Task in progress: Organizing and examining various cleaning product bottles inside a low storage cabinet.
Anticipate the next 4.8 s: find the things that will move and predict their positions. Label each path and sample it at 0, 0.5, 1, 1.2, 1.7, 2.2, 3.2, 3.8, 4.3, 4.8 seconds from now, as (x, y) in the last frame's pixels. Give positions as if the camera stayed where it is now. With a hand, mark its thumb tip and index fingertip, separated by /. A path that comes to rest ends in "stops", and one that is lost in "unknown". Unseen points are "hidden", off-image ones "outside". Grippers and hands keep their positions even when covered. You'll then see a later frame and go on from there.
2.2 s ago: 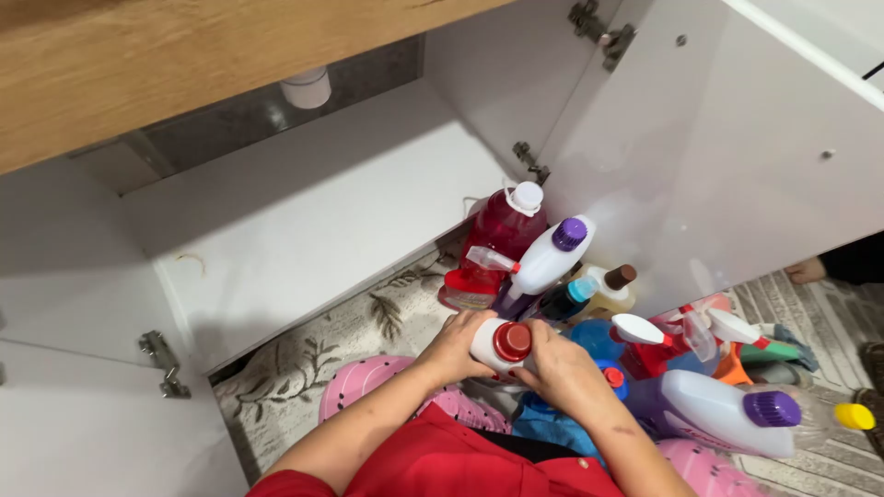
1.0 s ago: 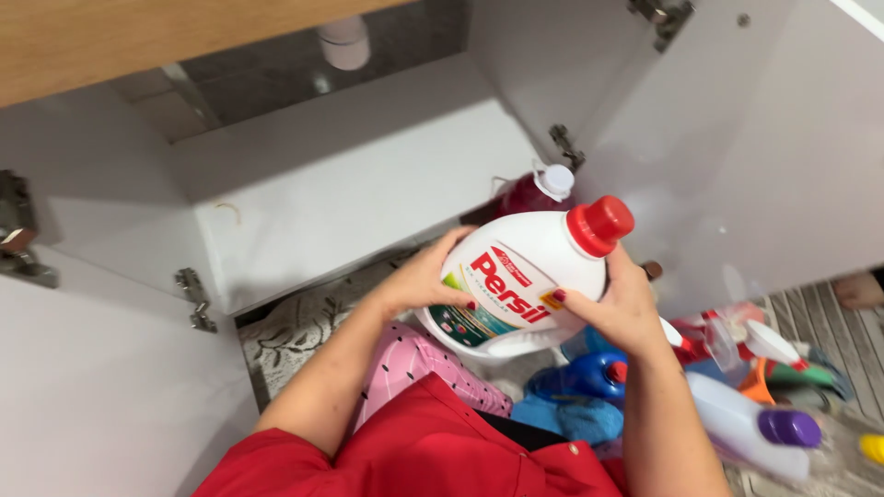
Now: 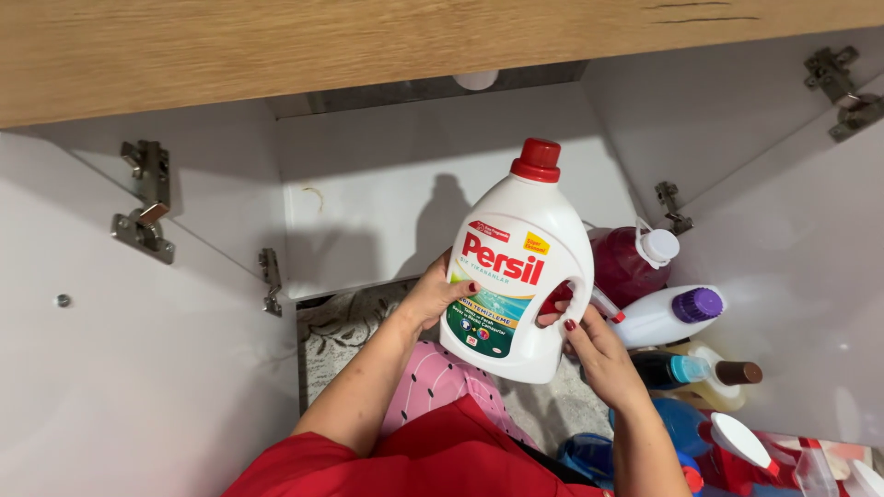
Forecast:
white Persil bottle with red cap: (514, 276) (510, 303) (515, 349) stops
large red Ebru soap bottle: (624, 262) (624, 262) (624, 262) (619, 284) (624, 282) (665, 265) outside (620, 450) (628, 451) (671, 443)
left hand: (479, 287)/(480, 246) (484, 318)/(478, 258) (460, 312)/(483, 274) (491, 275)/(518, 242) (562, 274)/(572, 247) (561, 234)/(550, 249) (649, 451)/(681, 474) (540, 460)/(559, 472) (548, 451)/(567, 480) (562, 416)/(603, 439)
right hand: (568, 323)/(557, 309) (540, 343)/(546, 325) (650, 310)/(647, 286) (675, 278)/(674, 235) (647, 279)/(642, 231) (705, 249)/(713, 169) outside (746, 380)/(709, 366) (793, 388)/(714, 349) (815, 492)/(771, 388)

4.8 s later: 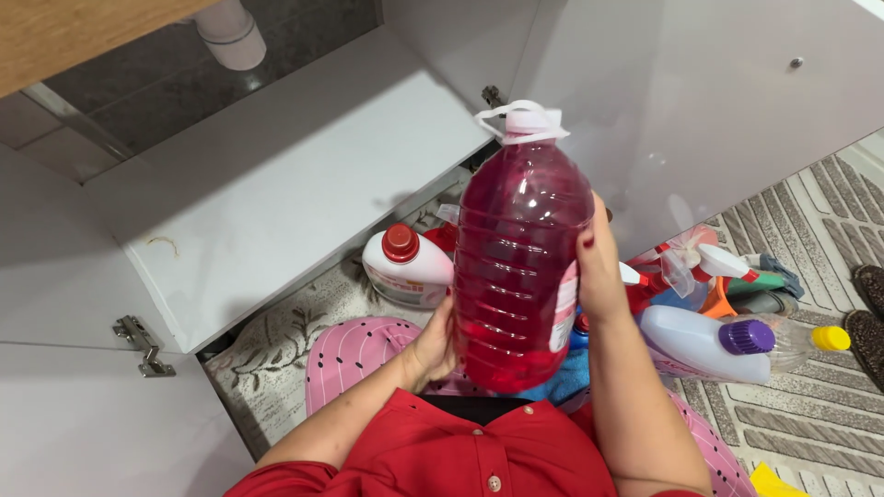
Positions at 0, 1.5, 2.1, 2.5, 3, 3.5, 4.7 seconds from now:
large red Ebru soap bottle: (519, 262) (541, 233) (464, 276) (475, 282) (448, 276) (380, 286) (260, 275)
left hand: (452, 293)/(495, 297) (493, 332)/(446, 240) (437, 298)/(480, 288) (395, 272)/(460, 284) (372, 272)/(414, 263) (293, 300)/(352, 237) (160, 288)/(219, 223)
right hand: (589, 231)/(563, 183) (639, 250)/(581, 200) (551, 311)/(528, 238) (544, 323)/(502, 270) (526, 293)/(481, 277) (436, 317)/(419, 259) (296, 330)/(302, 233)

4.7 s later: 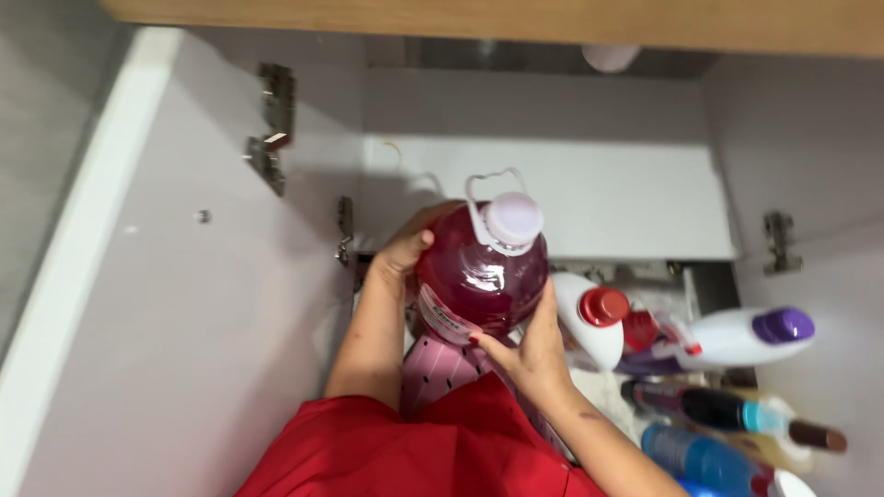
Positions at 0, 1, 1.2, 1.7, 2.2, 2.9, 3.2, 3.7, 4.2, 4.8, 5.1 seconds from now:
large red Ebru soap bottle: (481, 272) (512, 274) (493, 271) (433, 200) (411, 148) (427, 109) (426, 93) (424, 87) (422, 81) (453, 110) (453, 110)
left hand: (425, 239)/(479, 208) (514, 243)/(499, 203) (513, 236)/(492, 195) (477, 153)/(448, 110) (446, 98)/(415, 74) (443, 20)/(417, 8) outside outside (424, 11)/outside (537, 224)/(490, 182) (599, 387)/(605, 367)
right hand: (472, 334)/(541, 265) (518, 313)/(506, 313) (512, 293)/(478, 292) (498, 222)/(467, 217) (449, 287)/(443, 255) (461, 376)/(441, 345) (469, 348)/(448, 331) (488, 355)/(474, 334) (473, 358)/(469, 314) (523, 407)/(515, 355) outside

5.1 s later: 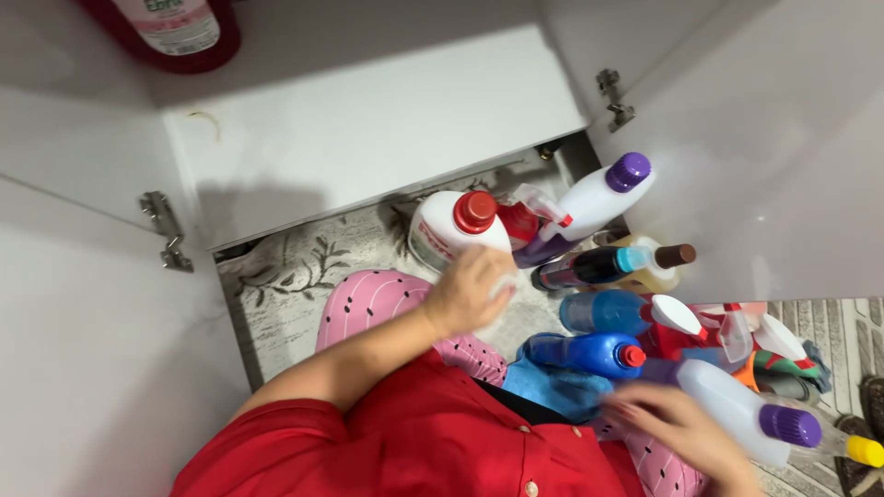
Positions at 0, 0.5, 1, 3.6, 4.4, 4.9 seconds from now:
dark blue bottle with red cap: (587, 355) (587, 355) (617, 372) (569, 305) (566, 305) (574, 312)
left hand: (510, 288)/(510, 268) (511, 338)/(519, 318) (575, 387)/(590, 338) (549, 331)/(558, 281) (546, 328)/(559, 282) (557, 329)/(571, 281)
right hand: (627, 409)/(605, 395) (619, 392)/(606, 391) (605, 393)/(597, 395) (696, 481)/(694, 488) (594, 346)/(621, 302) (571, 335)/(605, 298)

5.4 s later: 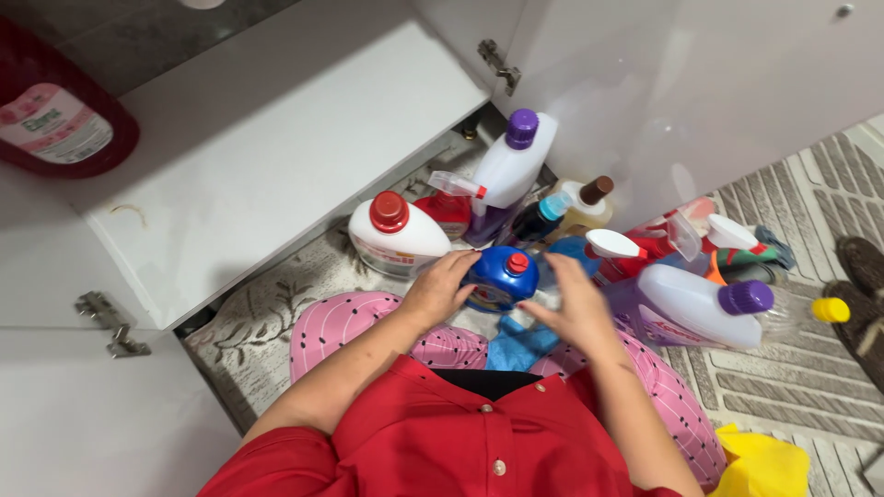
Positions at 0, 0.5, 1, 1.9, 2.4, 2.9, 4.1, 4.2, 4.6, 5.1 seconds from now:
dark blue bottle with red cap: (501, 277) (483, 262) stops
purple Asperox cleaner bottle: (684, 308) (684, 308) (694, 311) (756, 337) (552, 259) (351, 248) (318, 240) (323, 233) (308, 234) (311, 213)
left hand: (473, 288)/(479, 253) (495, 285)/(496, 246) (656, 331)/(691, 277) (722, 349)/(748, 277) (525, 254)/(494, 164) (261, 246)/(249, 185) (242, 252)/(201, 216) (242, 248)/(202, 211) (228, 217)/(200, 173) (224, 188)/(192, 167)
right hand: (528, 300)/(552, 254) (757, 324)/(787, 317) (761, 338)/(778, 325) (811, 382)/(817, 324) (668, 281)/(634, 223) (414, 222)/(398, 195) (347, 225)/(344, 190) (345, 224)/(342, 185) (340, 225)/(344, 192) (358, 231)/(341, 219)

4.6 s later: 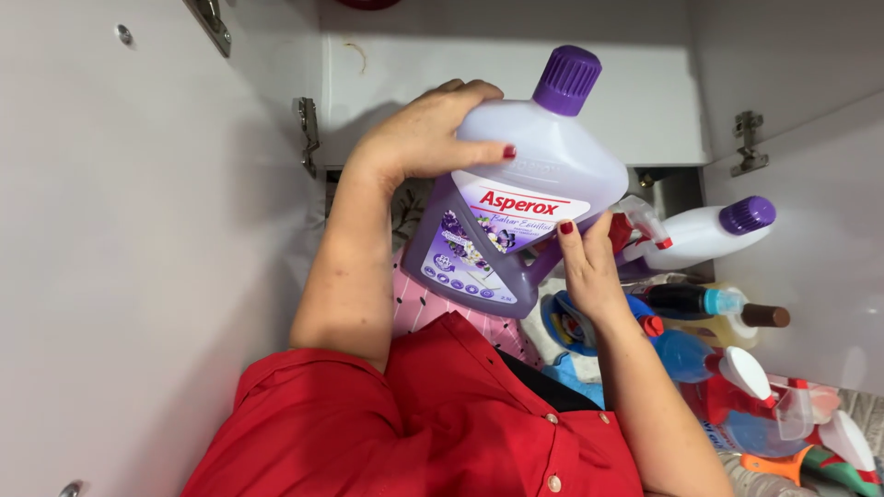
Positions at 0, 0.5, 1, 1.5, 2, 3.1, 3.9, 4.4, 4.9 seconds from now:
purple Asperox cleaner bottle: (511, 204) (521, 189) (519, 190) (519, 213) (453, 202) (466, 183) (437, 110) (415, 59) (415, 66)
left hand: (504, 156)/(496, 100) (510, 127)/(484, 88) (510, 130)/(485, 91) (513, 125)/(508, 91) (472, 155)/(501, 131) (441, 71)/(456, 47) (403, 94)/(386, 45) (396, 66)/(339, 8) (431, 117)/(380, 124)
right hand: (567, 222)/(580, 194) (564, 235)/(555, 213) (562, 235)/(555, 213) (550, 259)/(539, 258) (435, 303)/(431, 279) (473, 251)/(479, 228) (472, 162)/(502, 134) (449, 120)/(495, 40) (456, 129)/(499, 62)

